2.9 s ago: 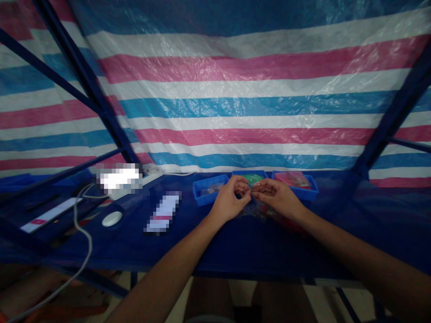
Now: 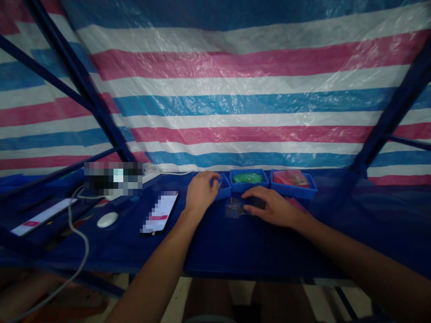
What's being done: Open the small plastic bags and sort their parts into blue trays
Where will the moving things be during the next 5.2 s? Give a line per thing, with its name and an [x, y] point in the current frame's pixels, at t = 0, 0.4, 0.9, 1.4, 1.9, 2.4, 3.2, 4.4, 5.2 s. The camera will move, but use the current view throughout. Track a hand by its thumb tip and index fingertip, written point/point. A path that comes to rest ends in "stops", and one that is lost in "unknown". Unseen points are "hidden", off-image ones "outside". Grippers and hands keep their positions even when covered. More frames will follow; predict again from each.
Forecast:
small clear plastic bag: [241, 208] [241, 208] [251, 194] [251, 190] [251, 192] [252, 193] [250, 189] hidden hidden
small clear plastic bag: hidden hidden hidden hidden hidden hidden hidden [243, 210] [251, 192]
left hand: [216, 180]/[222, 177] [227, 183]/[234, 182] [250, 196]/[254, 188] [250, 191]/[252, 187] [250, 198]/[252, 185] [249, 199]/[254, 179] [250, 187]/[257, 188] [242, 188]/[249, 188] [250, 198]/[252, 185]
right hand: [248, 210]/[243, 199] [248, 213]/[241, 206] [254, 195]/[250, 196] [254, 191]/[252, 188] [253, 195]/[252, 187] [253, 196]/[249, 187] [253, 193]/[251, 187] [247, 214]/[241, 211] [253, 193]/[253, 185]

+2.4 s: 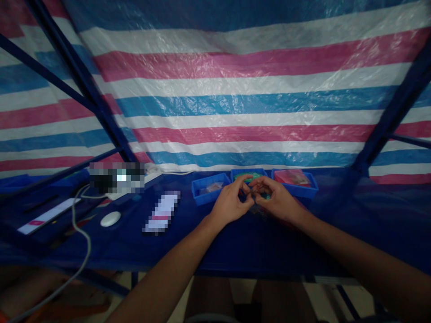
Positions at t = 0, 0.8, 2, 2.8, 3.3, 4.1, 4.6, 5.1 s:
small clear plastic bag: hidden hidden [245, 209] [252, 191] [250, 187] [250, 185] [241, 187] hidden
left hand: [250, 198]/[255, 178] [251, 186]/[258, 187] [243, 188]/[250, 188] [251, 197]/[253, 184] [248, 184]/[253, 184] [249, 186]/[250, 183] [242, 185]/[245, 183] [223, 180]/[227, 180]
right hand: [254, 195]/[251, 186] [254, 192]/[252, 186] [248, 213]/[242, 210] [254, 192]/[254, 184] [257, 188]/[252, 187] [256, 187]/[256, 186] [249, 202]/[248, 201] [258, 214]/[255, 201]

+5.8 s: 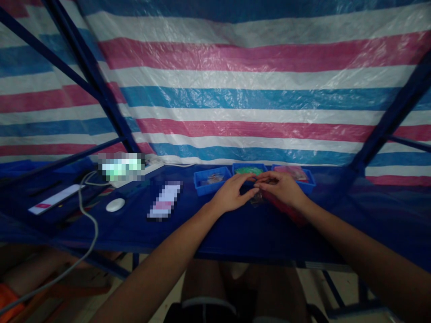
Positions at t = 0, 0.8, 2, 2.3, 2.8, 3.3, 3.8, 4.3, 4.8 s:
pink plastic bag: [271, 196] [264, 188] [257, 179] [256, 177] [258, 174] stops
left hand: [257, 192]/[259, 177] [255, 187]/[258, 173] [255, 177]/[251, 169] [253, 177]/[248, 166] [253, 178]/[248, 168] [245, 175]/[250, 175] [261, 184]/[261, 179] [252, 178]/[254, 178] [261, 185]/[259, 179]
right hand: [257, 186]/[255, 180] [258, 179]/[256, 178] [260, 174]/[258, 178] [257, 180]/[256, 175] [263, 173]/[262, 170] [269, 173]/[267, 173] [264, 179]/[257, 181] [262, 176]/[263, 169] [262, 176]/[259, 174]

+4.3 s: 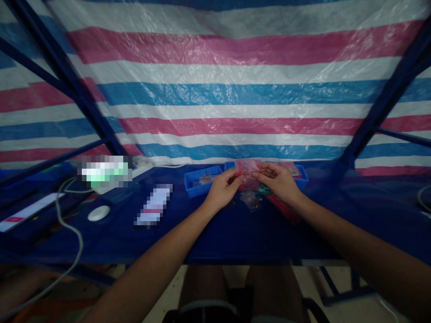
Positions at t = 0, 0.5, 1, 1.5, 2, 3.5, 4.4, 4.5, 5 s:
pink plastic bag: [249, 175] [248, 174] [251, 173] [283, 152] [280, 170] [285, 169] stops
small green plastic bag: [263, 190] [263, 190] [263, 190] [263, 190] [263, 190] [262, 192] [250, 180] stops
left hand: [244, 178]/[246, 177] [254, 185]/[252, 178] [248, 180]/[249, 171] [247, 184]/[251, 174] [247, 186]/[252, 179] [248, 189]/[253, 185] [249, 182]/[248, 174] [249, 182]/[246, 173] [249, 183]/[246, 177]
right hand: [254, 175]/[256, 167] [254, 176]/[251, 173] [251, 181]/[250, 171] [283, 152]/[283, 147] [277, 173]/[274, 173] [264, 197]/[257, 192] [252, 185]/[246, 178] [252, 185]/[247, 172] [252, 184]/[255, 176]

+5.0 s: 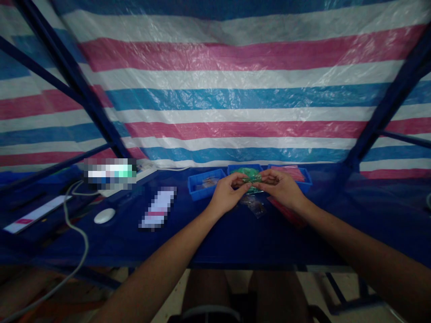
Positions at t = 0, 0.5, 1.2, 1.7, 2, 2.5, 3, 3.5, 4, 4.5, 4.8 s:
small green plastic bag: [254, 182] [252, 184] [253, 182] [249, 180] [249, 181] [253, 178] [263, 168] [252, 171] [246, 172] stops
small clear plastic bag: [256, 207] [256, 207] [256, 207] [256, 207] [256, 207] [256, 207] [256, 207] [254, 201] [251, 189] stops
left hand: [252, 186]/[249, 180] [252, 185]/[247, 173] [256, 192]/[253, 174] [249, 184]/[251, 175] [253, 189]/[250, 172] [250, 185]/[253, 180] [255, 194]/[256, 186] [260, 211]/[262, 198] [256, 189]/[255, 186] [253, 186]/[252, 184] [253, 186]/[254, 186]
right hand: [255, 187]/[258, 179] [255, 186]/[258, 178] [256, 183]/[258, 176] [258, 177]/[254, 181] [255, 185]/[254, 182] [260, 173]/[257, 186] [266, 169]/[269, 173] [253, 178]/[251, 172] [254, 197]/[250, 184] [255, 186]/[252, 183] [254, 188]/[254, 183]

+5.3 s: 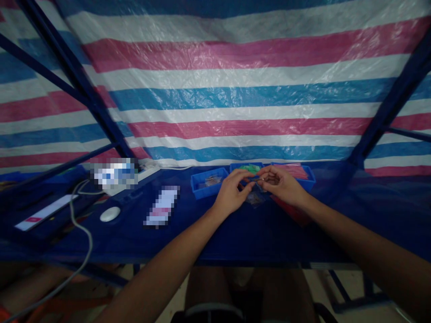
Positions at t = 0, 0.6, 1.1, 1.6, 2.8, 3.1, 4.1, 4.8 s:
small clear plastic bag: [255, 198] [255, 198] [255, 198] [255, 198] [248, 197] [244, 198] [253, 183] [256, 185]
left hand: [256, 184]/[257, 176] [252, 180]/[254, 175] [254, 183]/[251, 170] [251, 180]/[256, 174] [225, 172]/[232, 166] [221, 172]/[228, 170] [252, 185]/[253, 173] [255, 191]/[253, 173]
right hand: [258, 184]/[258, 176] [261, 177]/[258, 174] [257, 186]/[255, 180] [262, 179]/[259, 178] [254, 199]/[247, 190] [250, 203]/[244, 199] [256, 181]/[257, 179] [259, 193]/[253, 183]

